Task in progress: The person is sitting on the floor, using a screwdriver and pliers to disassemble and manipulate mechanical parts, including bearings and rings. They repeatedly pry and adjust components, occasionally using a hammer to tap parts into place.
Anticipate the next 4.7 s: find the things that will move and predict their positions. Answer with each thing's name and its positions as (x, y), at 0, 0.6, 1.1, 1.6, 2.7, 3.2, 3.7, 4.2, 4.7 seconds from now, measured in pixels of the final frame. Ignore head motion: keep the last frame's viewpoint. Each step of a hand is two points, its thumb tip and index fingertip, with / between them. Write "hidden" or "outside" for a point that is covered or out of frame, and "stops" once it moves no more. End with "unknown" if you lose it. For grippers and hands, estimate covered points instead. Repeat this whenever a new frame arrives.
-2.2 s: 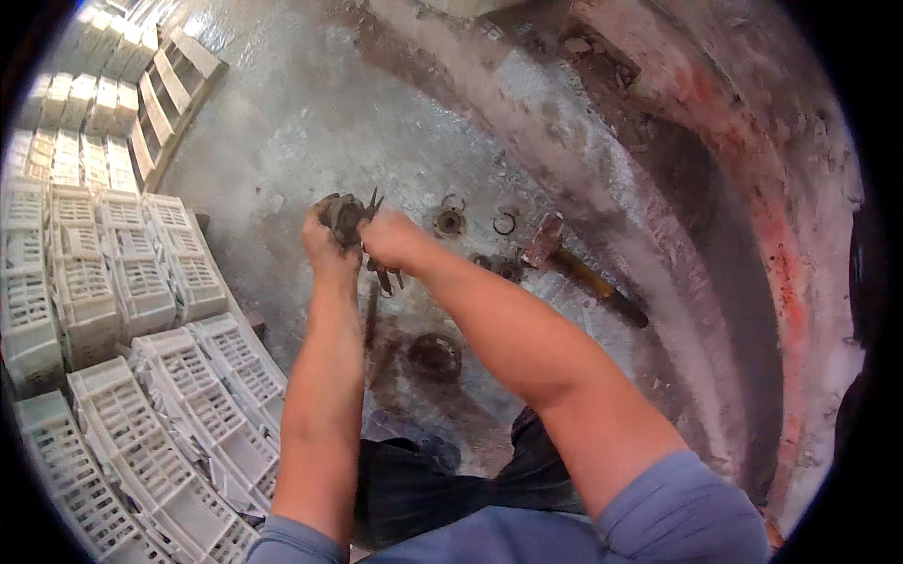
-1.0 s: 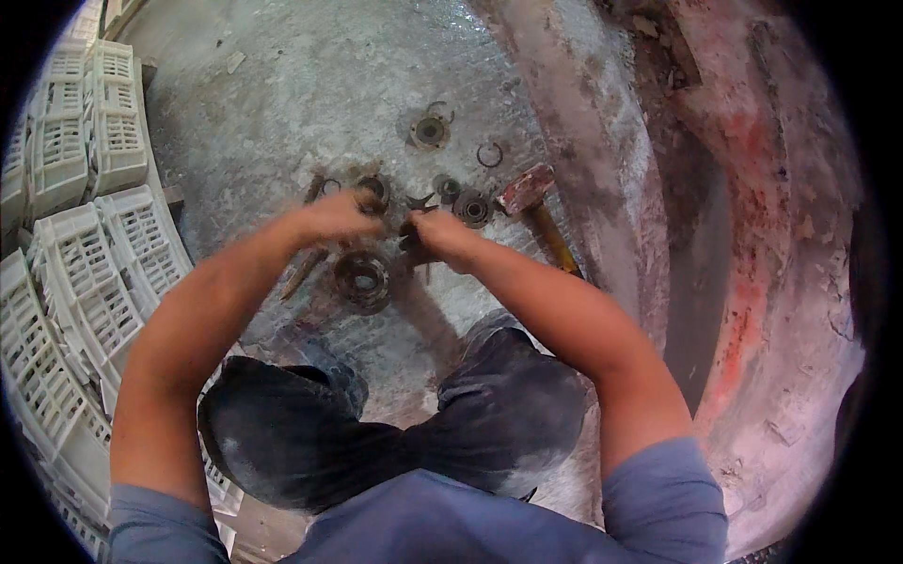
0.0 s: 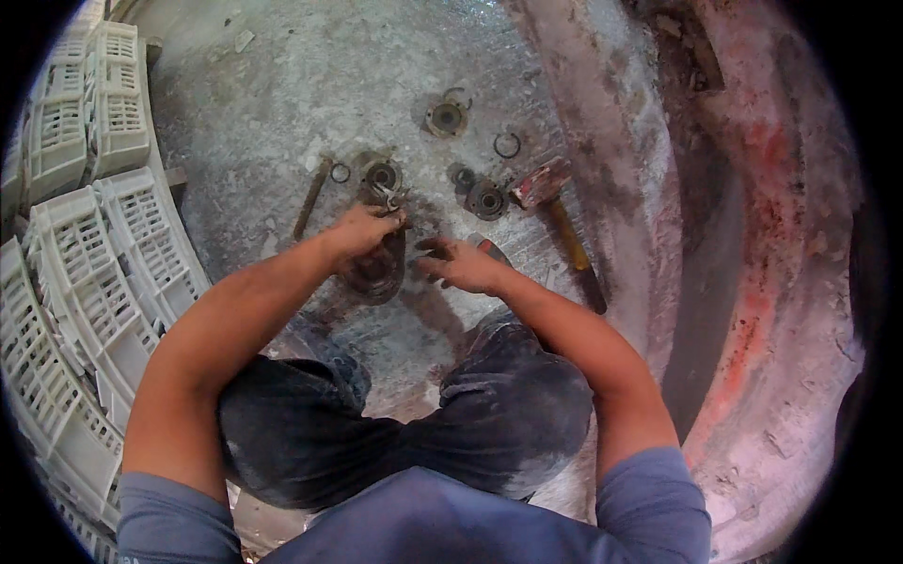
dark metal pliers: (391, 206) (376, 201) (368, 201) (373, 199) (375, 197) (378, 199) (373, 194) hidden hidden
orange and black screwdriver: (492, 252) (492, 252) (493, 252) (492, 256) (495, 250) (503, 160) (461, 153) (452, 160) (464, 153)
left hand: (404, 219)/(403, 225) (390, 212)/(388, 215) (381, 208)/(369, 212) (381, 213)/(360, 217) (384, 215)/(369, 224) (384, 217)/(371, 228) (370, 214)/(361, 220) (366, 211)/(351, 211) (368, 226)/(360, 223)
right hand: (420, 258)/(417, 251) (422, 240)/(423, 232) (497, 253)/(498, 245) (506, 259)/(510, 249) (489, 265)/(500, 244) (494, 168)/(508, 150) (454, 163)/(466, 135) (448, 165)/(463, 144) (459, 161)/(475, 137)

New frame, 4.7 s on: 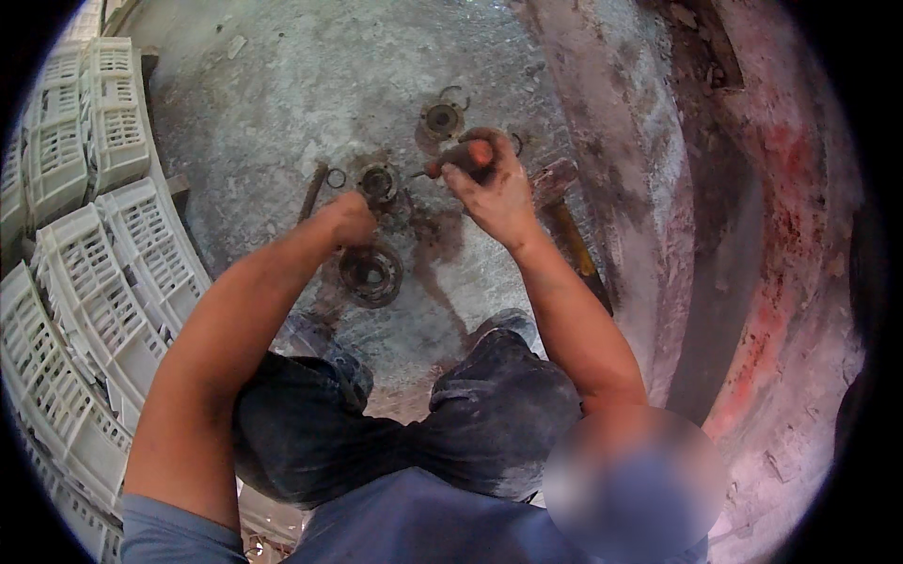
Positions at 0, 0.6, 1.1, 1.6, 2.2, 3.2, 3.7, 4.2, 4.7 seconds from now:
orange and black screwdriver: (454, 161) (451, 173) (452, 174) (441, 174) (423, 139) (444, 138) (462, 140) (445, 141) (451, 149)
left hand: (367, 230)/(360, 226) (361, 220)/(357, 223) (361, 221)/(352, 215) (359, 228)/(356, 218) (366, 231)/(365, 222) (360, 217)/(363, 211) (352, 217)/(353, 210) (355, 217)/(349, 212) (356, 210)/(356, 201)
right hand: (450, 168)/(468, 141) (444, 179)/(462, 153) (443, 182)/(459, 159) (430, 184)/(446, 156) (408, 152)/(425, 122) (437, 136)/(457, 115) (451, 138)/(473, 117) (433, 141)/(451, 121) (439, 149)/(463, 127)

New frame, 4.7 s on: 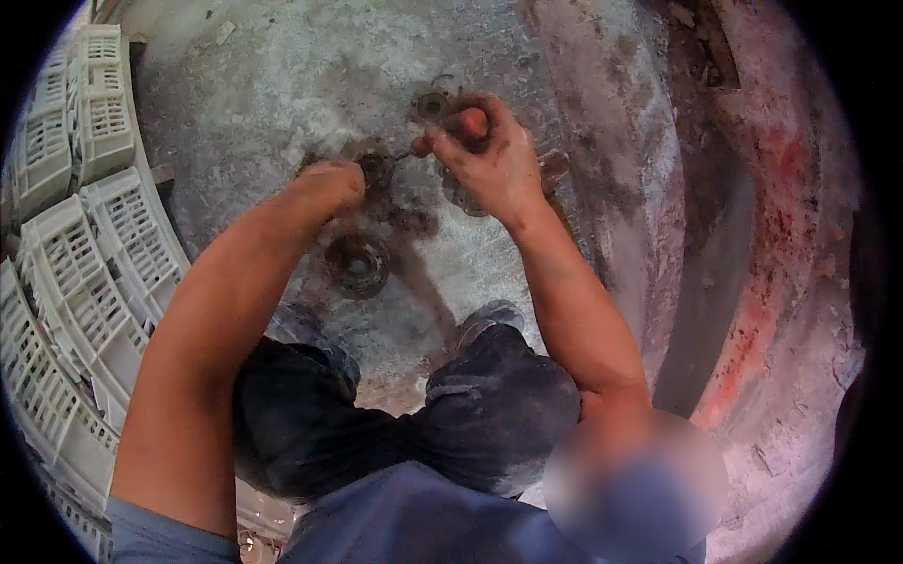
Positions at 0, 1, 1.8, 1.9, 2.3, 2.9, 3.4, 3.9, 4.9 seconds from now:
orange and black screwdriver: (443, 135) (466, 144) (455, 153) (448, 159) (441, 164) stops
left hand: (343, 197)/(342, 189) (341, 192)/(346, 191) (341, 206)/(339, 199) (339, 206)/(336, 196) (332, 204)/(334, 195) (326, 201)/(323, 197) (338, 206)/(334, 202) (339, 203)/(338, 196) (330, 188)/(330, 182)
right hand: (431, 135)/(456, 113) (455, 145)/(472, 125) (444, 155)/(467, 132) (436, 163)/(457, 138) (429, 169)/(446, 147) stops

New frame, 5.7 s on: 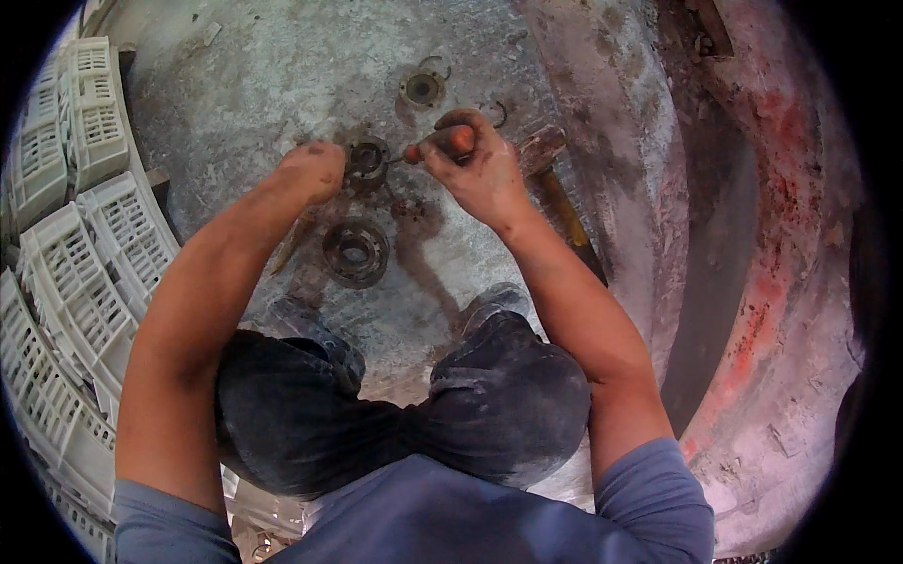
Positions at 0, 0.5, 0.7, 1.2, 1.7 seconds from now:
left hand: (324, 171)/(322, 165) (346, 179)/(337, 177) (337, 189)/(341, 180) (333, 185)/(339, 177) (338, 177)/(333, 173)

